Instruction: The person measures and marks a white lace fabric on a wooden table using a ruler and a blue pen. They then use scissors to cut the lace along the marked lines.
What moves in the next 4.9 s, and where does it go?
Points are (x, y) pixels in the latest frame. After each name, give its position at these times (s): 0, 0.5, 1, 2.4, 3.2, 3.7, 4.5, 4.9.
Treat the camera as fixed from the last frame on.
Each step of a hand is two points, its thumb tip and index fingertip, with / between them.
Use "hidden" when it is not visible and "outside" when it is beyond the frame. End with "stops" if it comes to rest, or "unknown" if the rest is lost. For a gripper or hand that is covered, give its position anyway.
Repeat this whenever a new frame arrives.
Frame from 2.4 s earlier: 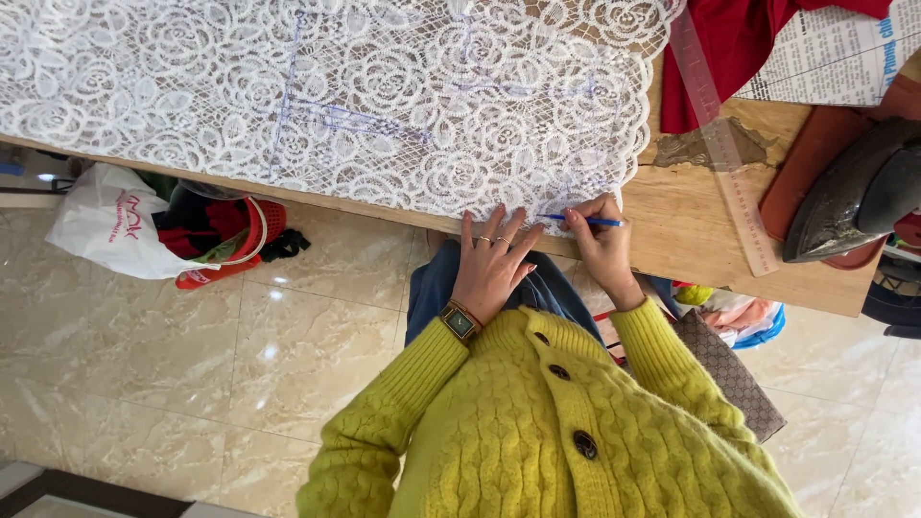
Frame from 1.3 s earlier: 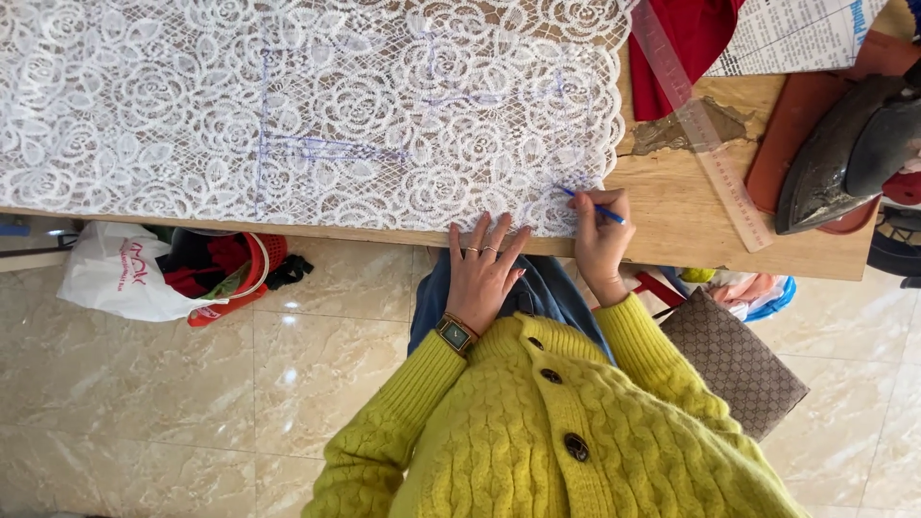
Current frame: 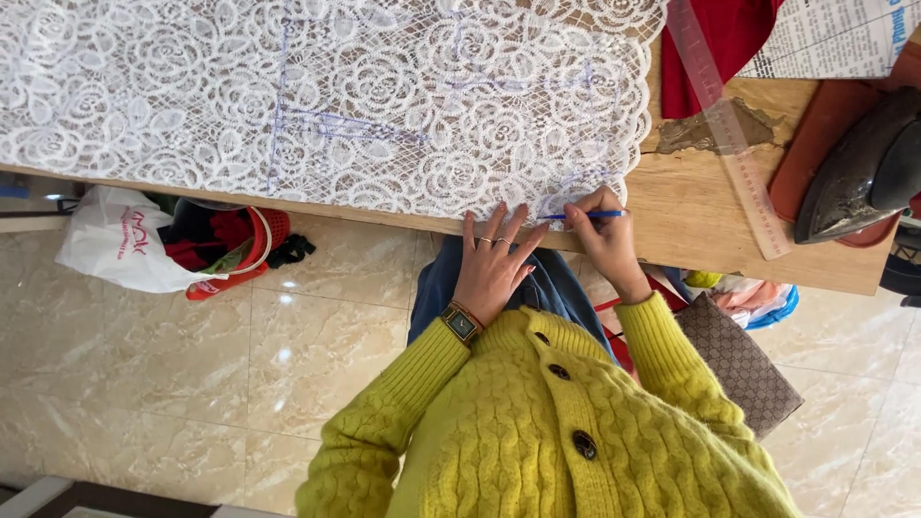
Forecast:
blue pen: (584, 214) (585, 209) (599, 199) (630, 203) (697, 238) (784, 159) (803, 117) (793, 125)
left hand: (531, 263)/(547, 224) (532, 261)/(548, 224) (532, 261)/(548, 225) (525, 262)/(546, 224) (532, 265)/(547, 227) (526, 273)/(533, 253) (465, 289)/(465, 270) (328, 286)/(326, 270)
right hand: (566, 206)/(574, 213) (569, 200)/(576, 207) (582, 190)/(585, 197) (624, 186)/(624, 199) (695, 223)/(692, 220) (783, 155)/(784, 153) (799, 130)/(823, 111) (508, 136)/(508, 112)

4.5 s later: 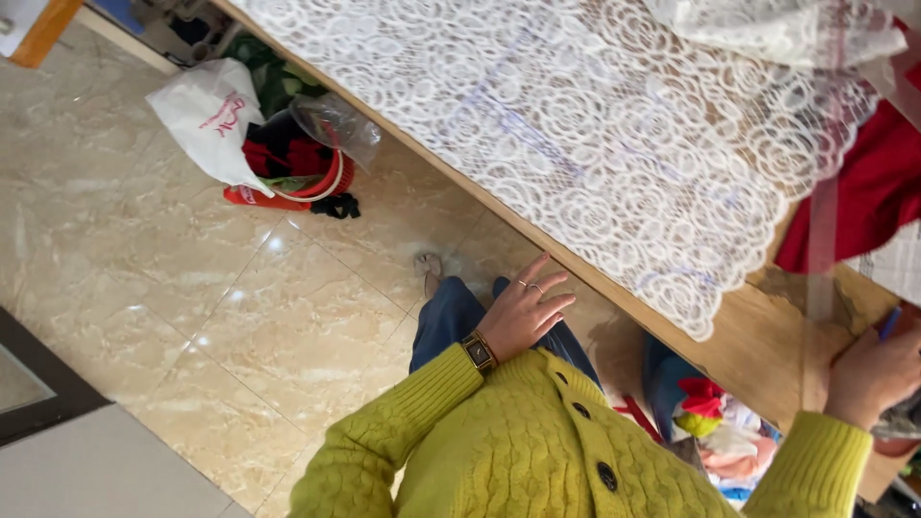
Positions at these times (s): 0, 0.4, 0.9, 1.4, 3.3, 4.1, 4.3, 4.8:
large tailor's scissors: hidden hidden hidden hidden hidden hidden outside (567, 164)
left hand: (563, 313)/(572, 298) (453, 247)/(459, 233) (427, 205)/(437, 190) (478, 158)/(490, 147) (444, 136)/(446, 133) (346, 148)/(358, 139) (373, 144)/(388, 137) (563, 202)/(577, 231)
right hand: (878, 333)/(906, 328) (667, 210)/(680, 193) (604, 174)/(612, 162) (730, 63)/(743, 49) unknown

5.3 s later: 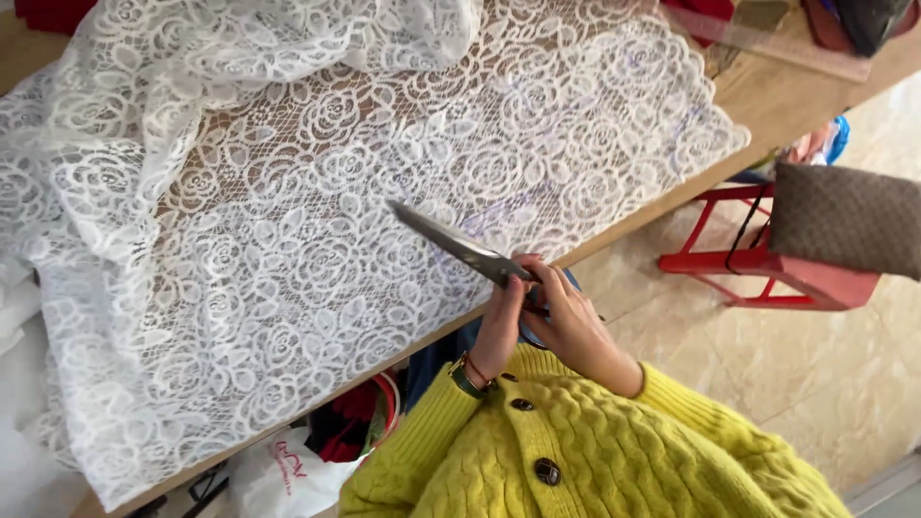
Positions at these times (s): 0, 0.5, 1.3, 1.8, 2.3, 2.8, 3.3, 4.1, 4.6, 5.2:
large tailor's scissors: (497, 268) (527, 417) (491, 394) (485, 378) (479, 375) (479, 376) (462, 362) (442, 324) (440, 319) (428, 294)
white lace fabric: (331, 194) (331, 194) (277, 255) (277, 255) (273, 252) (272, 250) (270, 249) (272, 245) (267, 247) (264, 252)
left hand: (524, 274)/(539, 256) (439, 354)/(461, 342) (433, 346)/(445, 318) (428, 343)/(440, 315) (431, 343)/(441, 315) (429, 342)/(440, 315) (429, 339)/(441, 315) (422, 339)/(438, 316) (414, 340)/(436, 318) (401, 343)/(427, 323)
right hand: (519, 316)/(520, 263) (552, 447)/(513, 414) (492, 428)/(494, 381) (487, 413)/(487, 371) (480, 405)/(478, 365) (472, 398)/(471, 364) (448, 378)/(451, 360) (431, 337)/(439, 344) (432, 321)/(442, 341) (418, 294)/(434, 318)

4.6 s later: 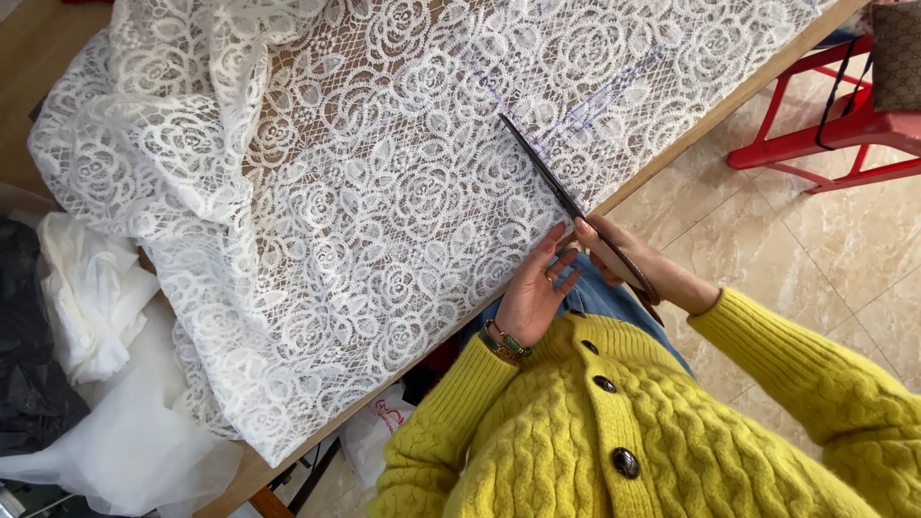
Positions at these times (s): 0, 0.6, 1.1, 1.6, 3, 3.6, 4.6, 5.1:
large tailor's scissors: (578, 216) (558, 193) (543, 170) (540, 163) outside outside (915, 90) (903, 101)
white lace fabric: (371, 180) (372, 184) (370, 182) (372, 181) (491, 29) (519, 11) stops
left hand: (552, 245)/(561, 223) (542, 248)/(557, 228) (537, 251)/(554, 231) (536, 250)/(553, 230) (796, 47)/(805, 18) (816, 18)/(807, 8) (820, 17)/(810, 8) (808, 15)/(801, 15)
right hand: (574, 218)/(580, 242) (551, 192)/(566, 220) (532, 167)/(545, 198) (528, 162)/(552, 205) outside outside outside/(883, 91) outside/(874, 100)

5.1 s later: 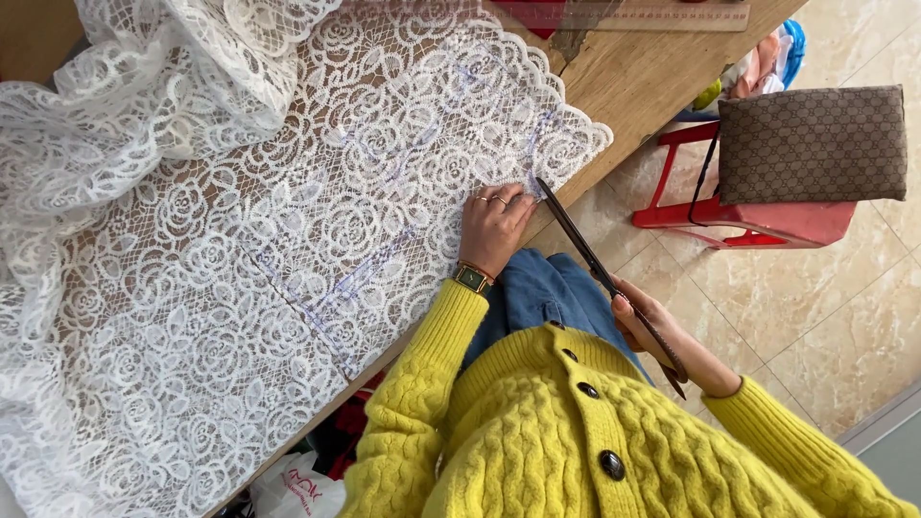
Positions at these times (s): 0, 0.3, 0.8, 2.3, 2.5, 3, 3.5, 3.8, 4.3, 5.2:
large tailor's scissors: (610, 285) (594, 278) (573, 286) (508, 250) (504, 248) (490, 243) (485, 242) (487, 234) (482, 218) (481, 217)
white lace fabric: (237, 237) (241, 235) (235, 219) (259, 155) (259, 143) stops
left hand: (532, 202)/(527, 202) (527, 204)/(525, 201) (518, 196)/(517, 196) (495, 166)/(499, 174) (492, 166)/(495, 173) (489, 159)/(493, 168) (483, 153)/(486, 161) (482, 152)/(485, 159) (481, 150)/(483, 157) (471, 149)/(474, 154)
right hand: (616, 299)/(596, 277) (598, 297)/(584, 276) (572, 293)/(556, 276) (505, 248)/(483, 263) (502, 247)/(477, 262) (488, 238)/(462, 252) (482, 235)/(460, 246) (482, 229)/(464, 240) (477, 208)/(454, 229) (474, 214)/(452, 229)

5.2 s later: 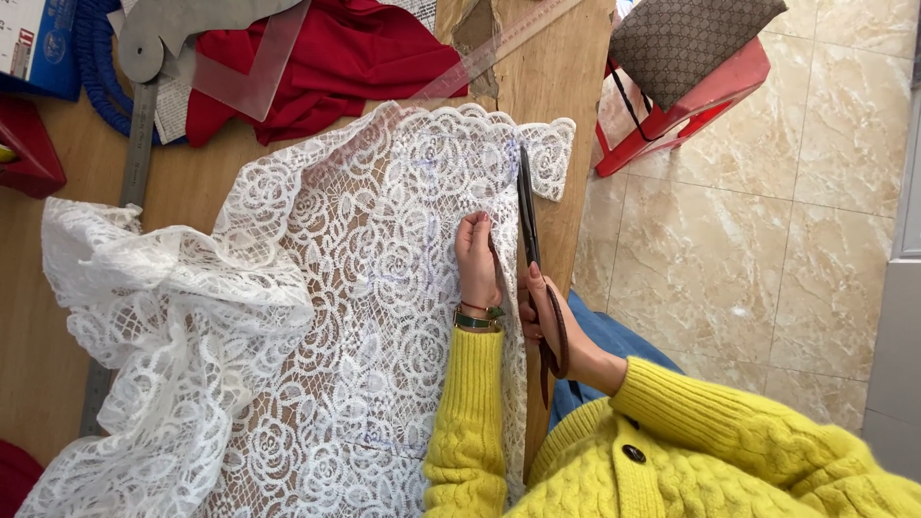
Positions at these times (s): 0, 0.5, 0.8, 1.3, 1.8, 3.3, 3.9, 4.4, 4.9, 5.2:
large tailor's scissors: (534, 260) (528, 242) (526, 242) (525, 243) (528, 243) (598, 109) (585, 107) (588, 111) (562, 105) (541, 105)
white lace fabric: (312, 340) (315, 342) (314, 342) (314, 342) (316, 343) (340, 404) (339, 413) stops
left hand: (483, 215)/(488, 218) (485, 215)/(490, 219) (486, 215)/(491, 219) (485, 213)/(489, 220) (486, 213)/(492, 219) (515, 194)/(483, 185) (526, 191)/(484, 187) stops
right hand: (531, 262)/(515, 288) (523, 245)/(507, 263) (520, 240)/(514, 271) (518, 236)/(519, 270) (526, 237)/(519, 271) (632, 105)/(602, 125) (602, 103)/(590, 130) (601, 112)/(587, 128) (571, 106)/(563, 128) (542, 116)/(532, 132)

